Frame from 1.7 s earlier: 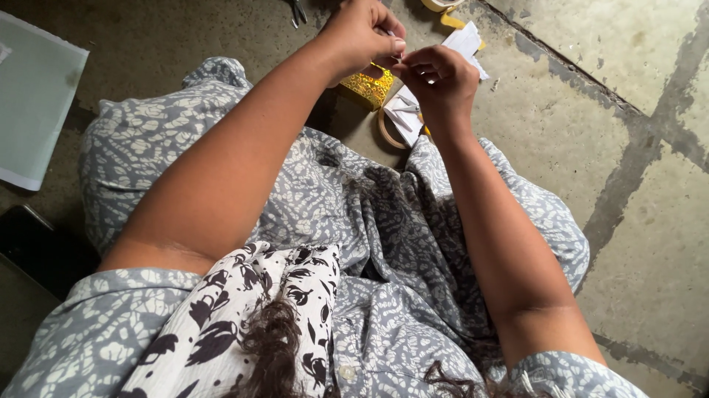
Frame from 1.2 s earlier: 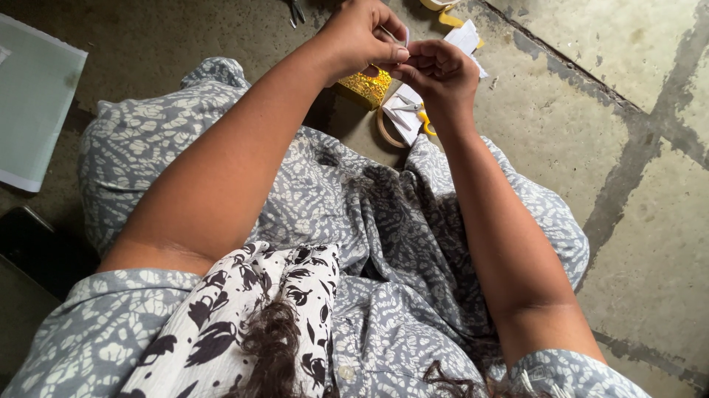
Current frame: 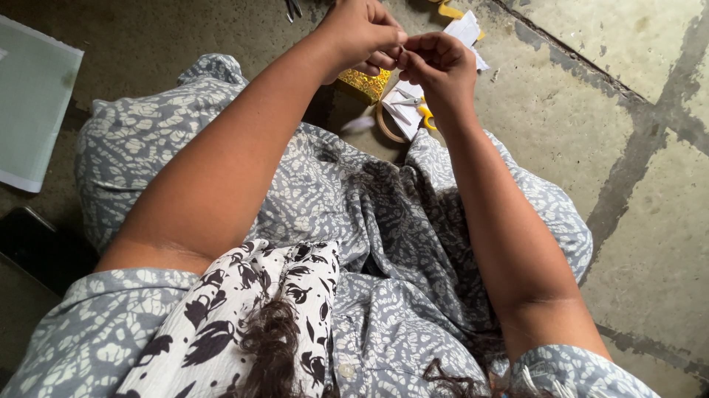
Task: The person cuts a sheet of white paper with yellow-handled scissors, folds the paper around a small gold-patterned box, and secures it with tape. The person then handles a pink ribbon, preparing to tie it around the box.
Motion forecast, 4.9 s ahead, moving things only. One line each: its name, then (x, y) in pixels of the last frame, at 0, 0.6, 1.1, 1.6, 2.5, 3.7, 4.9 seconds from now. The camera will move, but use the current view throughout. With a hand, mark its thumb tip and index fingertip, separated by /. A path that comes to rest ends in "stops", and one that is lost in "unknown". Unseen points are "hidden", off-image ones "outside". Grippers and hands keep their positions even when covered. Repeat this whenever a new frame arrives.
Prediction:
small oval white paper cutout: (358, 125) (378, 91) (399, 57) (392, 46) (401, 38) (398, 40) (402, 53)
left hand: (400, 35)/(400, 40) (361, 64)/(373, 58) (398, 45)/(377, 46) (398, 43)/(393, 43) (399, 43)/(400, 34) (397, 24)/(395, 31) (395, 47)/(384, 50)
right hand: (408, 50)/(409, 44) (361, 128)/(348, 117) (398, 66)/(409, 64) (392, 66)/(407, 61) (395, 61)/(407, 45) (400, 58)/(401, 43) (419, 39)/(434, 30)

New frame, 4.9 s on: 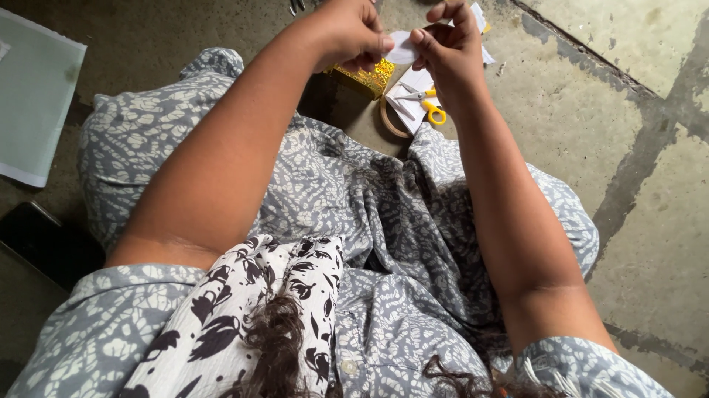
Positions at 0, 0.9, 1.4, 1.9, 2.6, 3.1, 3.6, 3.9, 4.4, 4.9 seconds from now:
small oval white paper cutout: (401, 48) (362, 63) (352, 67) (350, 63) (347, 63) (353, 65) (360, 67) stops
gold-patterned box: (369, 75) (362, 60) (359, 55) (353, 45) (343, 54) (348, 60) (352, 62) stops
left hand: (394, 41)/(383, 45) (347, 65)/(319, 37) (348, 65)/(321, 38) (351, 64)/(321, 41) (346, 61)/(327, 43) (347, 58)/(339, 43) (349, 61)/(342, 49) (355, 66)/(346, 51) (360, 68)/(343, 53) (423, 19)/outside
right hand: (419, 34)/(433, 24) (380, 89)/(364, 81) (378, 94)/(352, 79) (373, 98)/(353, 66) (393, 103)/(363, 63) (392, 83)/(363, 68) (415, 65)/(401, 49) (432, 53)/(428, 37) (435, 4)/outside outside

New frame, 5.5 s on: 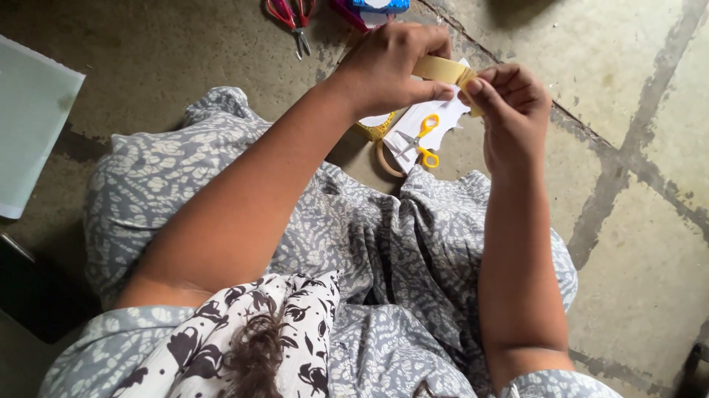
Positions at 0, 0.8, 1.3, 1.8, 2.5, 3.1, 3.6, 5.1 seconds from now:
small oval white paper cutout: (374, 118) (374, 118) (374, 118) (374, 118) (351, 98) (360, 107) stops
yellow tape roll: (439, 70) (423, 89) (438, 58) (424, 53) (408, 48) stops
left hand: (451, 94)/(437, 61) (449, 69)/(447, 68) (429, 55)/(431, 52) unknown
right hand: (476, 83)/(483, 81) (448, 81)/(455, 72) (491, 72)/(488, 77) (475, 80)/(474, 82) (376, 118)/(377, 112) (386, 133)/(371, 117) (382, 103)/(385, 101) (372, 115)/(381, 94)

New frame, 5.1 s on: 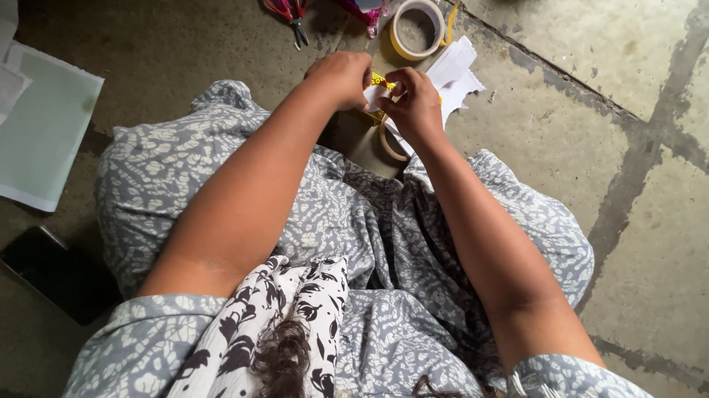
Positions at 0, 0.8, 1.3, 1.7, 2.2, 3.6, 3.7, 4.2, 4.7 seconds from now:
small oval white paper cutout: (374, 97) (373, 105) (371, 103) (372, 99) (363, 80) (383, 81) (389, 82) (383, 75) hidden
left hand: (364, 106)/(361, 80) (372, 102)/(370, 89) (374, 102)/(374, 86) (370, 95)/(373, 82) (355, 72)/(360, 66) (383, 71)/(377, 68) (386, 74)/(378, 70) (388, 69)/(378, 65) (396, 52)/(385, 49)
right hand: (383, 103)/(392, 82) (391, 99)/(391, 84) (382, 106)/(392, 101) (391, 102)/(390, 93) (377, 102)/(379, 98) (401, 80)/(402, 80) (400, 78)/(401, 78) (390, 74)/(393, 67) (408, 58)/(411, 56)

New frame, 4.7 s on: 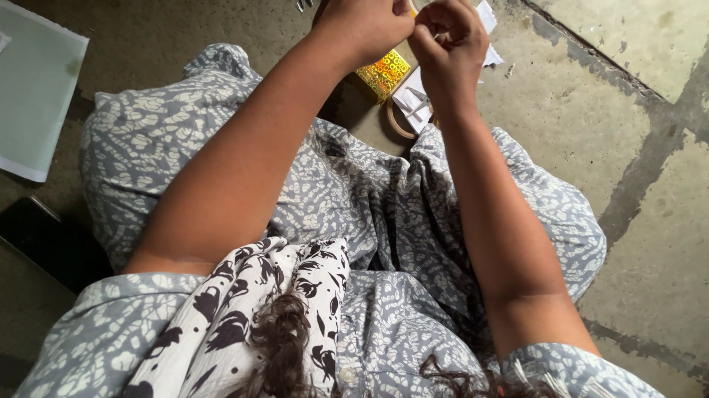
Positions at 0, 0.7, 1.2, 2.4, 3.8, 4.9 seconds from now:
small oval white paper cutout: hidden hidden hidden (359, 75) (432, 62) (390, 161)
left hand: (409, 22)/(397, 19) (358, 53)/(350, 48) (362, 63)/(359, 51) (363, 66)/(360, 52) (382, 80)/(372, 62) (379, 87)/(354, 50)
right hand: (422, 29)/(425, 27) (390, 61)/(387, 50) (382, 67)/(370, 60) (388, 52)/(386, 46) (429, 67)/(441, 53) (406, 154)/(389, 137)

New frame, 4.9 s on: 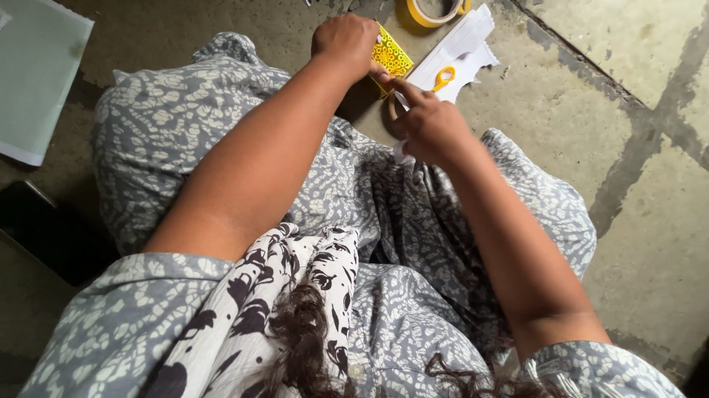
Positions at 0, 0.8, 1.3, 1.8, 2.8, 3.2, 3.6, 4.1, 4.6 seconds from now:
small oval white paper cutout: (402, 151) (397, 80) (383, 81) (392, 78) stops
left hand: (385, 80)/(361, 41) (381, 56)/(369, 47) (371, 75)/(363, 57) (357, 61)/(334, 32) (381, 43)/(352, 22) (384, 44)/(356, 32) (356, 36)/(351, 40) outside outside
right hand: (410, 148)/(393, 131) (400, 79)/(410, 79) (385, 78)/(399, 81) (414, 72)/(442, 60) (428, 66)/(437, 47) (429, 66)/(438, 48) (429, 64)/(437, 47) (430, 62)/(437, 41) (431, 52)/(439, 30)

